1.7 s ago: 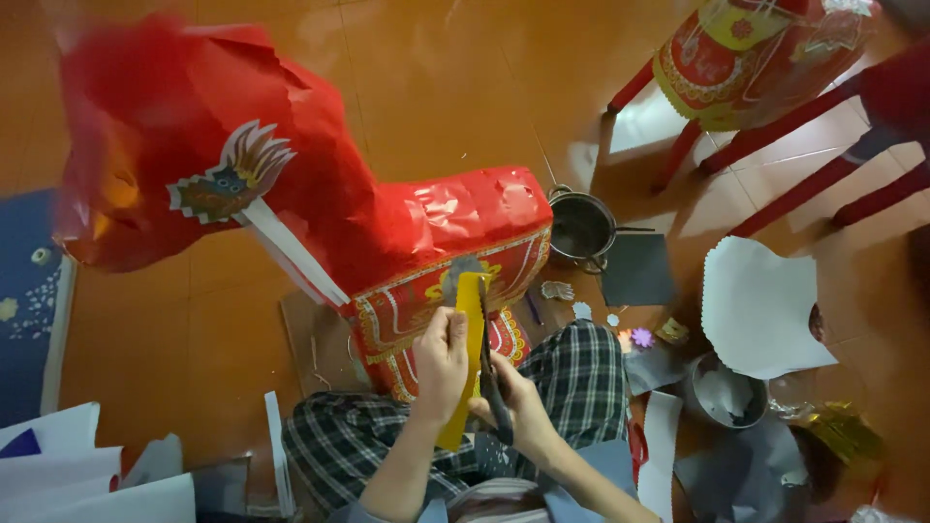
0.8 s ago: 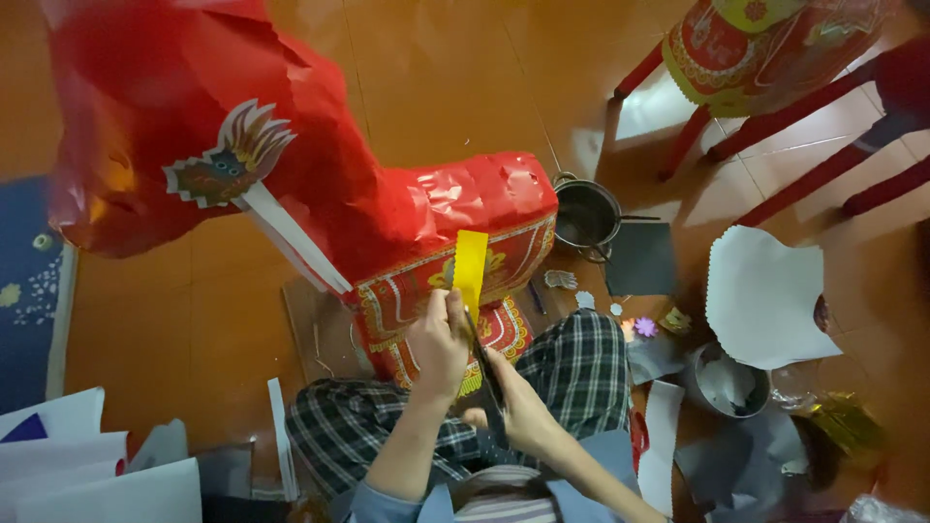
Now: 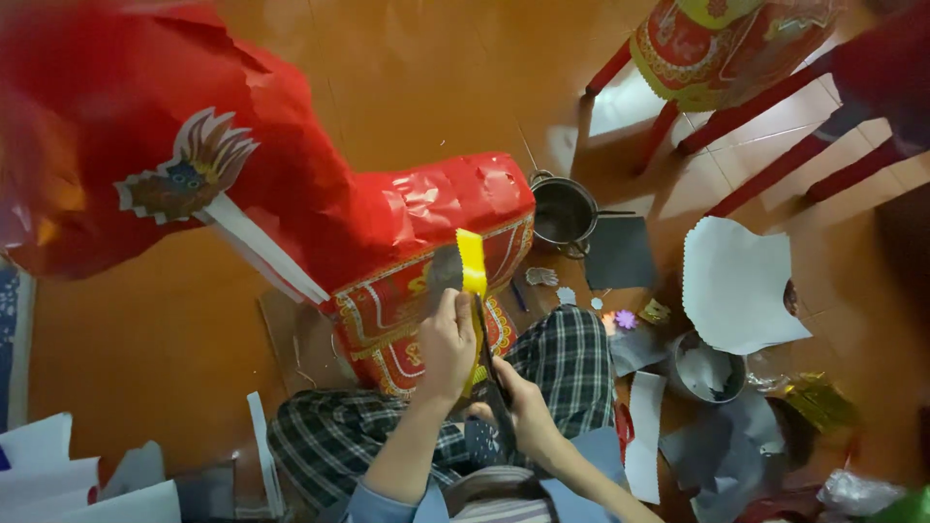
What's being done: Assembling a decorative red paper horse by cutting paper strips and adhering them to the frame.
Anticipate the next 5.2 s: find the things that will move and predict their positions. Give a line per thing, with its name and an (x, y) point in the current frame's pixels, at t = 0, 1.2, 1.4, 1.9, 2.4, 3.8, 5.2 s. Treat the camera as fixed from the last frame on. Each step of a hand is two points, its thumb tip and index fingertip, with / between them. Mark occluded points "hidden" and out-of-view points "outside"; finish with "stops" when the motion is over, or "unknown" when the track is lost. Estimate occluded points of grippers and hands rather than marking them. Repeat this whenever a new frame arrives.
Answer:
black-handled scissors: (490, 366) (502, 374) (504, 366) (507, 366) (549, 397) (667, 467) hidden
yellow serrated paper strip: (474, 298) (491, 302) (490, 308) (495, 304) (483, 330) (468, 381) (457, 366)
left hand: (467, 300)/(468, 313) (484, 302)/(480, 317) (482, 299)/(486, 317) (489, 303)/(489, 314) (484, 339)/(485, 321) (471, 390)/(472, 364) (453, 353)/(445, 333)
right hand: (469, 405)/(475, 357) (480, 408)/(494, 346) (482, 402)/(489, 356) (484, 405)/(498, 354) (559, 446)/(565, 384) (654, 474)/(654, 466) (452, 386)/(444, 350)

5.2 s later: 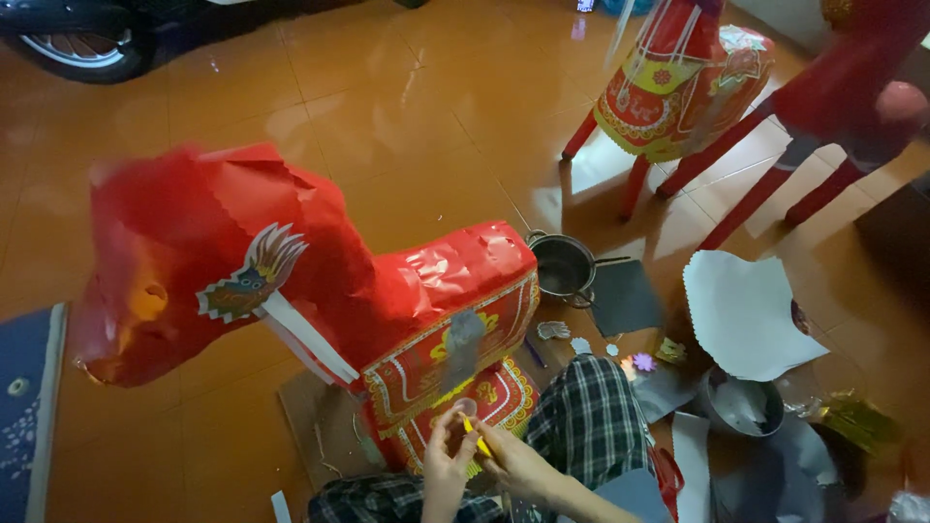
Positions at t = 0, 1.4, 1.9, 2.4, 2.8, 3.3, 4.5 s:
right hand: (477, 461)/(463, 423) (489, 440)/(491, 439) (492, 424)/(493, 429) (485, 446)/(487, 431) (475, 449)/(474, 436) (485, 441)/(481, 433) (478, 445)/(479, 427)

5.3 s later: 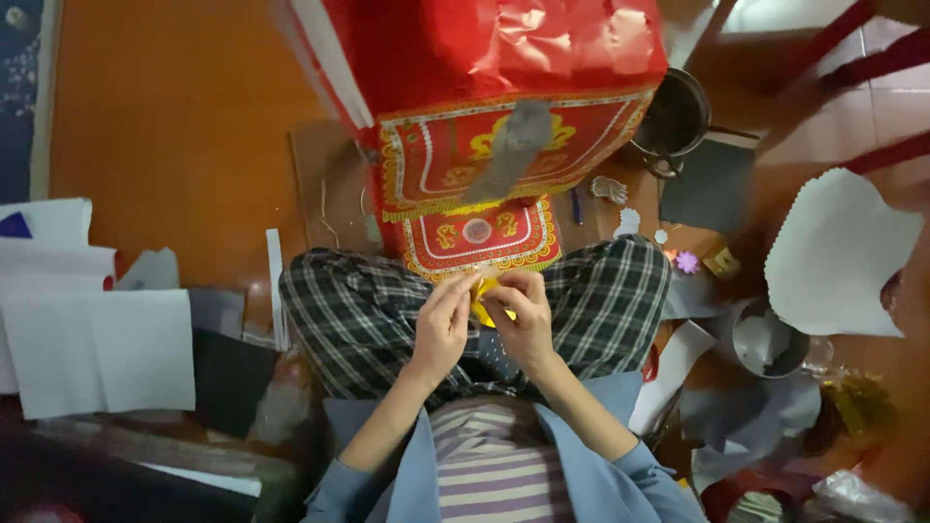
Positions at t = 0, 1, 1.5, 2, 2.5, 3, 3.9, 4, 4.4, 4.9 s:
yellow serrated paper strip: (487, 302) (477, 357) (498, 320) (507, 280) (515, 316) (499, 282) (496, 302) (497, 295) (472, 258) (467, 265)
yellow serrated paper strip: hidden (133, 467) (270, 415) stops
left hand: (467, 291)/(480, 270) (57, 465)/(50, 448) (412, 313)/(413, 285) (494, 284)/(498, 262) (502, 287)/(499, 254) (502, 289)/(499, 259) (501, 305)/(504, 295) (494, 316)/(497, 306) (482, 276)/(459, 265) (472, 276)/(468, 264)
right hand: (485, 295)/(487, 294) (520, 299)/(524, 300) (519, 277)/(529, 254) (517, 289)/(522, 277) (515, 282)/(514, 273) (509, 279)/(507, 282) (532, 235)/(536, 243) (531, 230)/(537, 241) (613, 181)/(618, 182) (677, 170)/(679, 160)

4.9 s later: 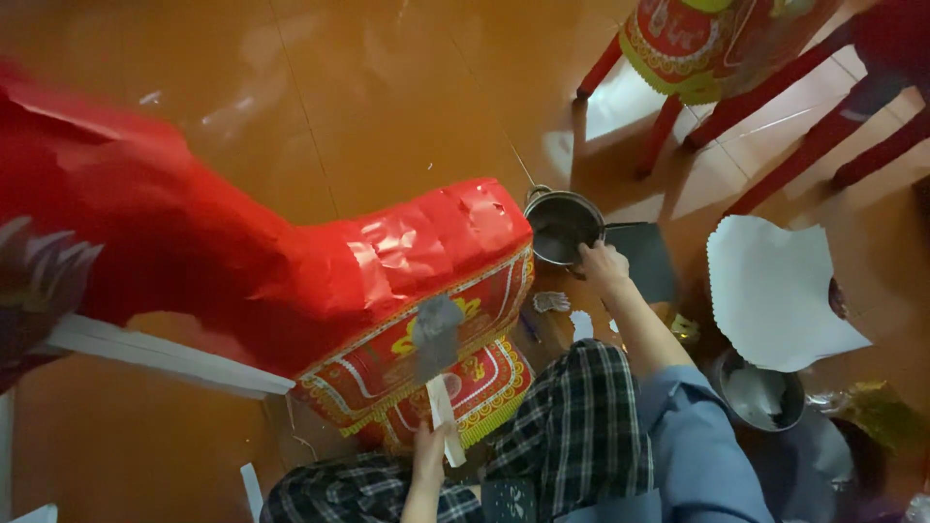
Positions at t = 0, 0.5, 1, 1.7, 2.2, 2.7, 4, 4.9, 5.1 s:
yellow serrated paper strip: (443, 415) (442, 400) (440, 391) (442, 392) (447, 398) (444, 396) (431, 399) (429, 405) (437, 403)
thin glue brush: (584, 253) (549, 264) (558, 282) (459, 418) (446, 395) (451, 383) (500, 460) (568, 258) (545, 276)
left hand: (451, 425)/(444, 413) (447, 409)/(443, 403) (458, 401)/(432, 396) (457, 414)/(444, 404) (462, 416)/(449, 408) (456, 411)/(447, 404) (448, 409)/(428, 405) (432, 414)/(436, 410) (433, 408)/(436, 410)
right hand: (586, 263)/(585, 254) (551, 288)/(548, 269) (573, 310)/(567, 294) (496, 437)/(480, 414) (475, 406)/(460, 392) (474, 402)/(455, 376) (546, 484)/(534, 462) (573, 288)/(573, 276) (563, 292)/(551, 284)

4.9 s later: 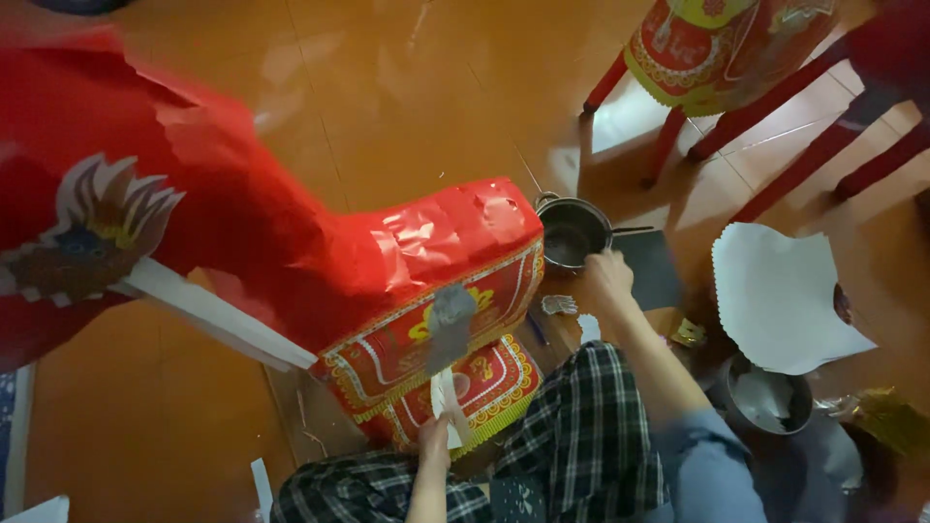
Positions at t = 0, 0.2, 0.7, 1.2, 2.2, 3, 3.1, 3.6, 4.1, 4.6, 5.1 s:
yellow serrated paper strip: (446, 404) (453, 402) (452, 394) (457, 394) (456, 400) (451, 395) (453, 399) (447, 413) (421, 441) (396, 422) (154, 245)
thin glue brush: (587, 257) (565, 273) (507, 340) (450, 406) (456, 414) (478, 450) (491, 448) (533, 375) (581, 292) stops
left hand: (449, 412)/(452, 409) (450, 407)/(453, 409) (456, 402)/(461, 402) (464, 406)/(465, 406) (460, 401)/(459, 399) (459, 401)/(458, 395) (455, 402)/(453, 395) (450, 416)/(446, 405) (412, 434)/(412, 413) (357, 520)/(364, 494) outside
right hand: (590, 288)/(590, 277) (580, 292)/(569, 284) (589, 427)/(583, 419) (494, 426)/(478, 410) (504, 443)/(485, 426) (534, 490)/(515, 469) (551, 484)/(531, 463) (556, 323)/(542, 310) (442, 442)/(433, 442) (459, 338)/(455, 335) (422, 61)/outside

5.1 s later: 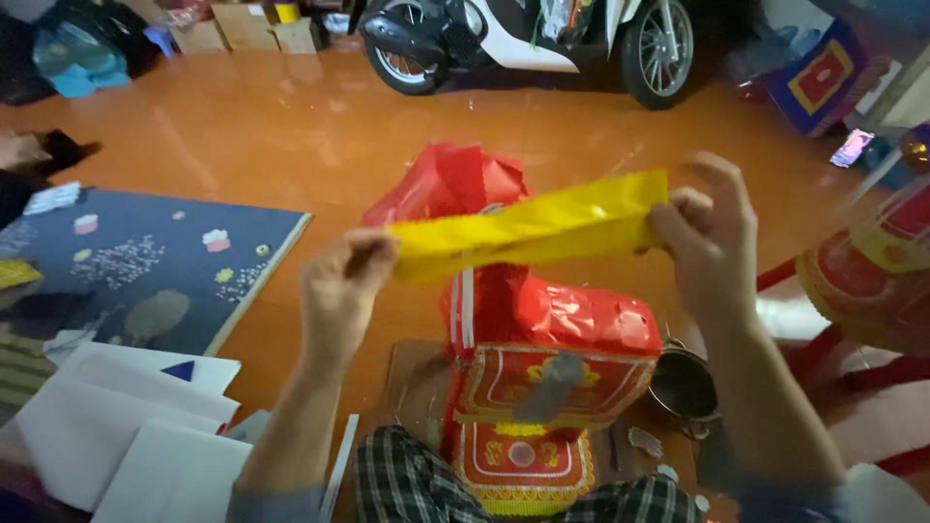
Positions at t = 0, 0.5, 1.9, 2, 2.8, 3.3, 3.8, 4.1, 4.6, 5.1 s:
yellow serrated paper strip: (526, 231) (538, 140) (545, 157) (543, 157) (519, 175) (515, 179) (505, 178) (503, 178) (496, 178) (483, 179)
left hand: (393, 250)/(396, 242) (427, 135)/(430, 114) (445, 144)/(450, 137) (445, 145)/(449, 136) (447, 149)/(450, 146) (455, 150)/(475, 141) (445, 146)/(449, 143) (444, 149)/(447, 145) (442, 149)/(446, 146) (432, 149)/(432, 149)
right hand: (656, 209)/(674, 169) (642, 131)/(639, 98) (650, 161)/(641, 141) (646, 168)/(640, 140) (600, 220)/(591, 214) (591, 228)/(583, 222) (552, 251)/(550, 253) (559, 246)/(556, 242) (530, 256)/(527, 254) (525, 259)/(521, 256)

